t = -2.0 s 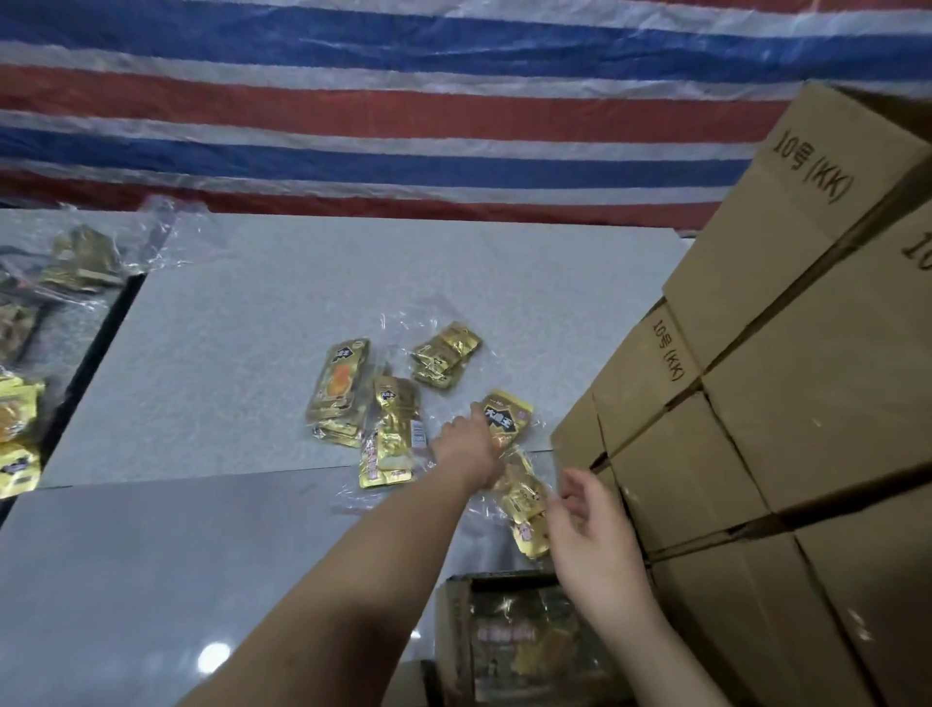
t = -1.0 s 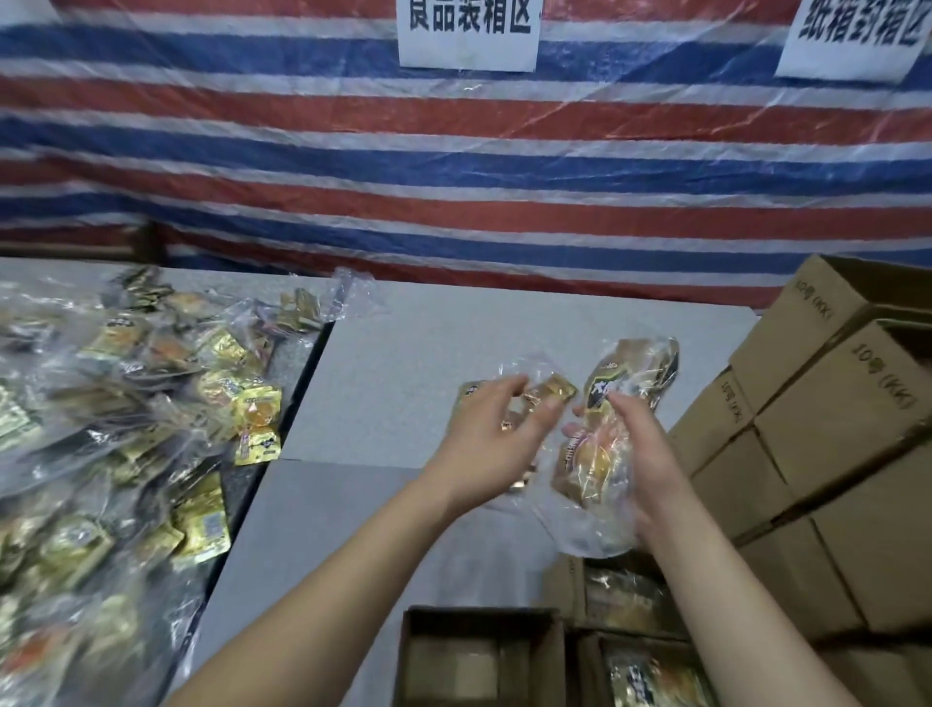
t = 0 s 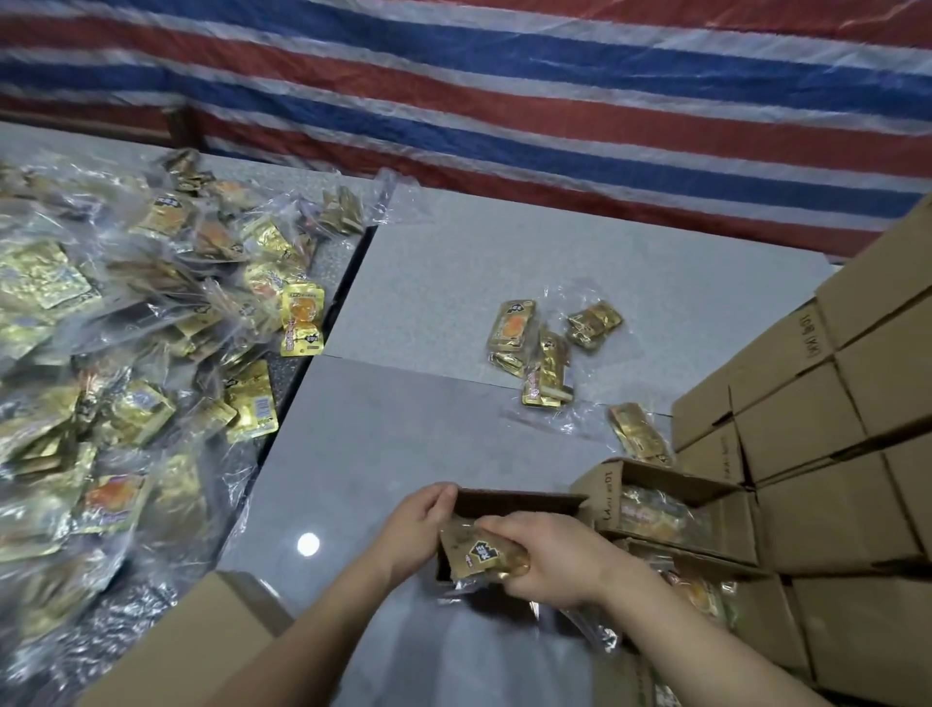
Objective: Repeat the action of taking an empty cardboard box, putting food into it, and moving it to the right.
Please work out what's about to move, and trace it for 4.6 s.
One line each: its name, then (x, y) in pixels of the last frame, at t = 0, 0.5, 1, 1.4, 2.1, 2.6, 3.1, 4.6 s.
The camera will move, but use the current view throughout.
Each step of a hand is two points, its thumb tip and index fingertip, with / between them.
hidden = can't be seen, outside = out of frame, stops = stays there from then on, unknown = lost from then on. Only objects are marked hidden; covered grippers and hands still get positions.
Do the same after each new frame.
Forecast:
clear bag of gold snack packets: (485, 554) (475, 547) (486, 564) (495, 553) (508, 547) stops
clear bag of gold snack packets: (636, 433) (636, 433) (636, 433) (636, 433) (636, 433) (651, 453) (646, 452) (592, 431)
small open cardboard box: (510, 536) (512, 539) (526, 555) (519, 557) (500, 554) (500, 554) (500, 554) (509, 537)
left hand: (453, 487)/(468, 504) (450, 483)/(467, 494) (460, 493)/(475, 510) (463, 499)/(478, 514) (508, 430)/(508, 420) (620, 457)/(659, 416) (632, 457)/(648, 421) (475, 466)/(487, 474)
right hand: (494, 575)/(468, 528) (495, 563)/(476, 528) (498, 564)/(499, 547) (494, 573)/(507, 580) (570, 459)/(569, 464) (700, 427)/(704, 423) (697, 425)/(698, 422) (550, 451)/(576, 374)

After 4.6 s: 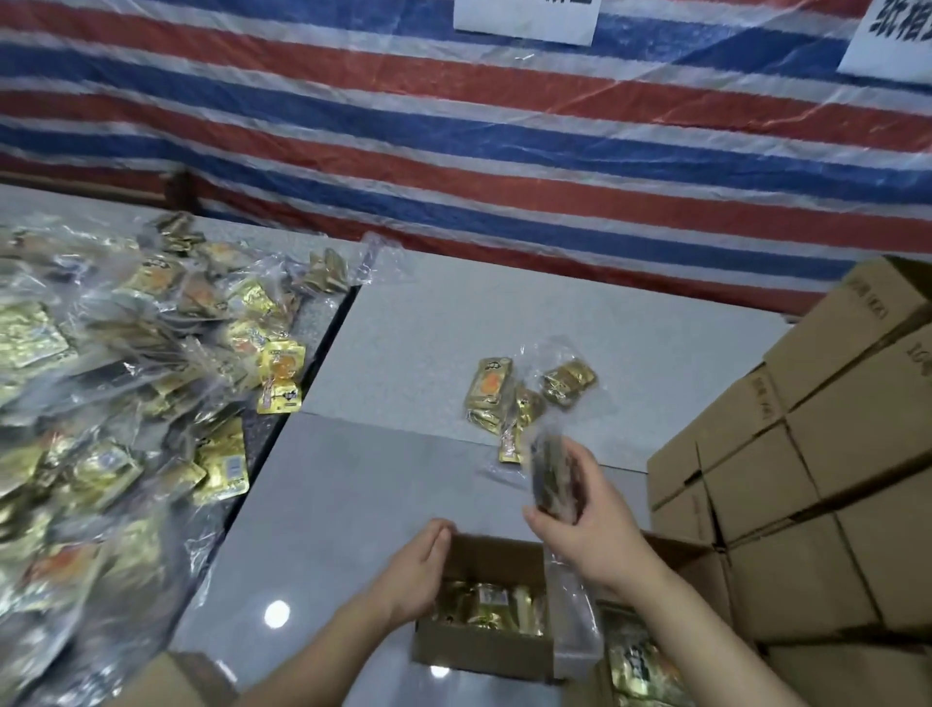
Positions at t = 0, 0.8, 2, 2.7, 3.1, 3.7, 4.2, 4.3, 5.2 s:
clear bag of gold snack packets: (556, 496) (464, 607) (477, 632) (470, 613) (453, 612) (448, 621) (479, 607) (481, 613) (629, 494)
small open cardboard box: (488, 605) (497, 607) (495, 615) (493, 613) (494, 613) (494, 614) (482, 607) (478, 611) (626, 497)
left hand: (447, 530)/(459, 538) (443, 540)/(457, 546) (445, 546)/(457, 550) (443, 546)/(456, 547) (444, 545)/(457, 548) (442, 546)/(457, 551) (436, 547)/(429, 523) (429, 551)/(432, 563) (580, 443)/(573, 464)
right hand: (516, 517)/(540, 438) (457, 622)/(463, 575) (466, 609)/(466, 616) (515, 624)/(512, 612) (472, 611)/(471, 623) (459, 610)/(439, 602) (542, 573)/(513, 536) (544, 573)/(513, 544) (670, 459)/(645, 454)

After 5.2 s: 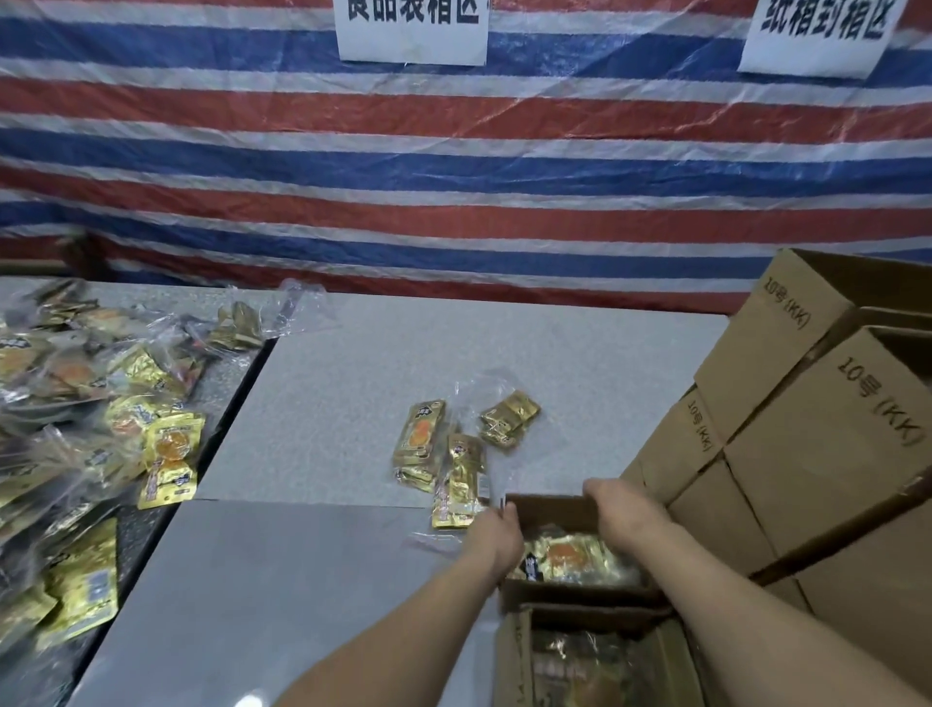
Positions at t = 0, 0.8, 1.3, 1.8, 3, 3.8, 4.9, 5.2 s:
clear bag of gold snack packets: (571, 560) (551, 560) stops
clear bag of gold snack packets: (460, 483) (460, 483) (460, 483) (460, 483) (460, 483) (449, 482) (487, 437) (538, 499)
small open cardboard box: outside outside outside outside (413, 693) stops
left hand: (511, 500)/(510, 525) (280, 601)/(288, 619) outside outside (367, 561)/(369, 563) (444, 534)/(412, 466) (489, 528)/(484, 441) (355, 568)/(360, 533)
right hand: (616, 506)/(589, 502) (534, 494)/(525, 492) (319, 572)/(316, 568) outside (449, 607)/(435, 579) (510, 476)/(497, 463) (451, 430)/(456, 412) (524, 456)/(520, 441)

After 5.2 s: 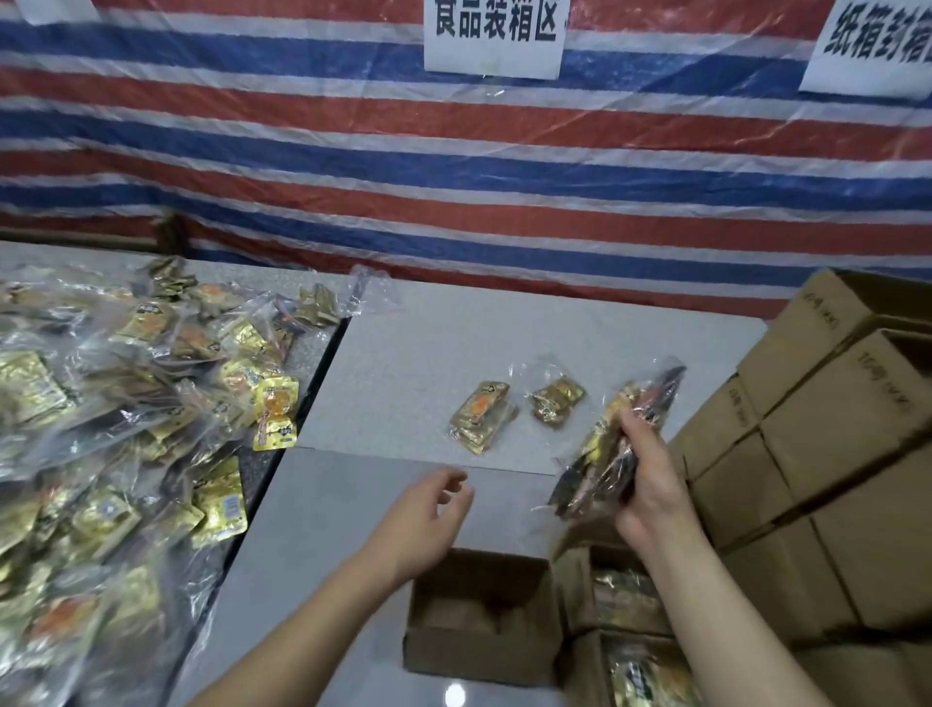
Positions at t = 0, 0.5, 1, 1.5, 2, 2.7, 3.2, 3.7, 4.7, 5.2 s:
clear bag of gold snack packets: (615, 445) (466, 551) (459, 606) (454, 613) (450, 622) (489, 615) (489, 615) (489, 615) (489, 615) hidden
clear bag of gold snack packets: (481, 415) (481, 415) (481, 415) (481, 415) (481, 415) (487, 406) (488, 411) (487, 372) (558, 525) (468, 609)
small open cardboard box: (482, 617) (483, 638) (485, 625) (486, 624) (488, 622) (490, 576) hidden hidden (488, 623) (491, 627)
left hand: (474, 487)/(469, 467) (430, 563)/(442, 549) (422, 564)/(436, 552) (424, 566)/(434, 550) (428, 565)/(437, 549) (492, 429)/(465, 414) (481, 440)/(471, 403) (489, 390)/(490, 382) (436, 562)/(443, 558) (435, 564)/(449, 566)
right hand: (612, 409)/(601, 402) (449, 597)/(458, 540) (456, 647)/(454, 618) (464, 625)/(462, 613) (454, 609)/(460, 625) (539, 405)/(532, 407) (534, 393)/(527, 392) (481, 371)/(510, 379) (511, 524)/(522, 495) (476, 633)/(462, 610)

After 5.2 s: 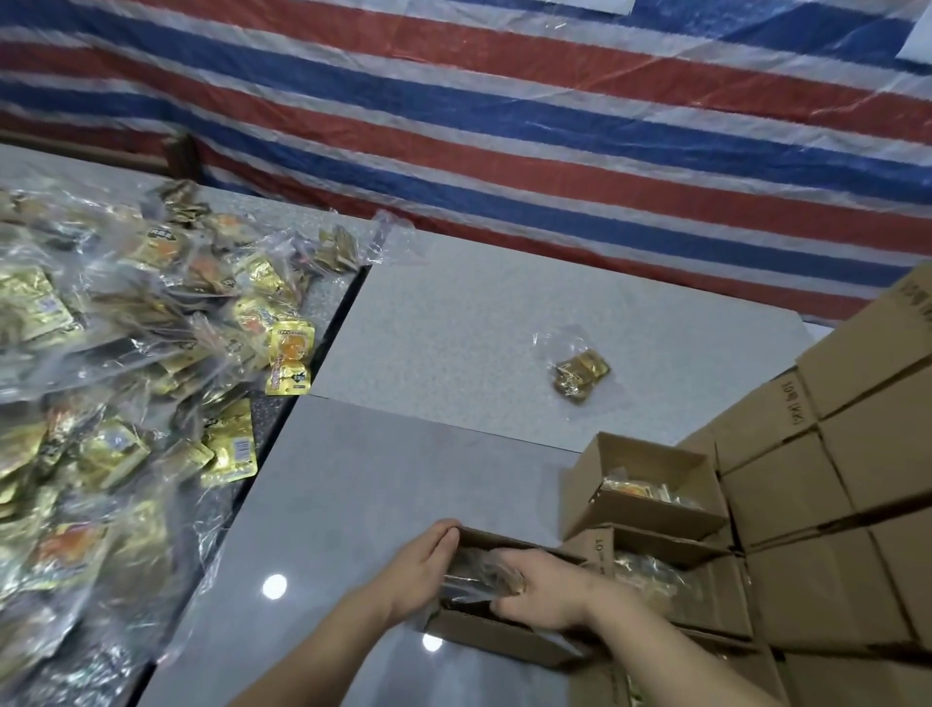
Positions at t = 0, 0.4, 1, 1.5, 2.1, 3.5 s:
clear bag of gold snack packets: (481, 576) (477, 578) (472, 579) (491, 586) (484, 633) (725, 558)
small open cardboard box: (507, 598) (507, 588) (509, 589) (504, 590) (486, 630) (729, 565)
left hand: (453, 530)/(466, 532) (453, 529)/(467, 536) (455, 529)/(469, 534) (457, 525)/(465, 527) (426, 572)/(441, 555) (675, 504)/(661, 487)
right hand: (494, 604)/(478, 578) (467, 615)/(471, 568) (482, 565)/(494, 590) (537, 547)/(533, 533) (564, 610)/(530, 580) (774, 535)/(769, 493)

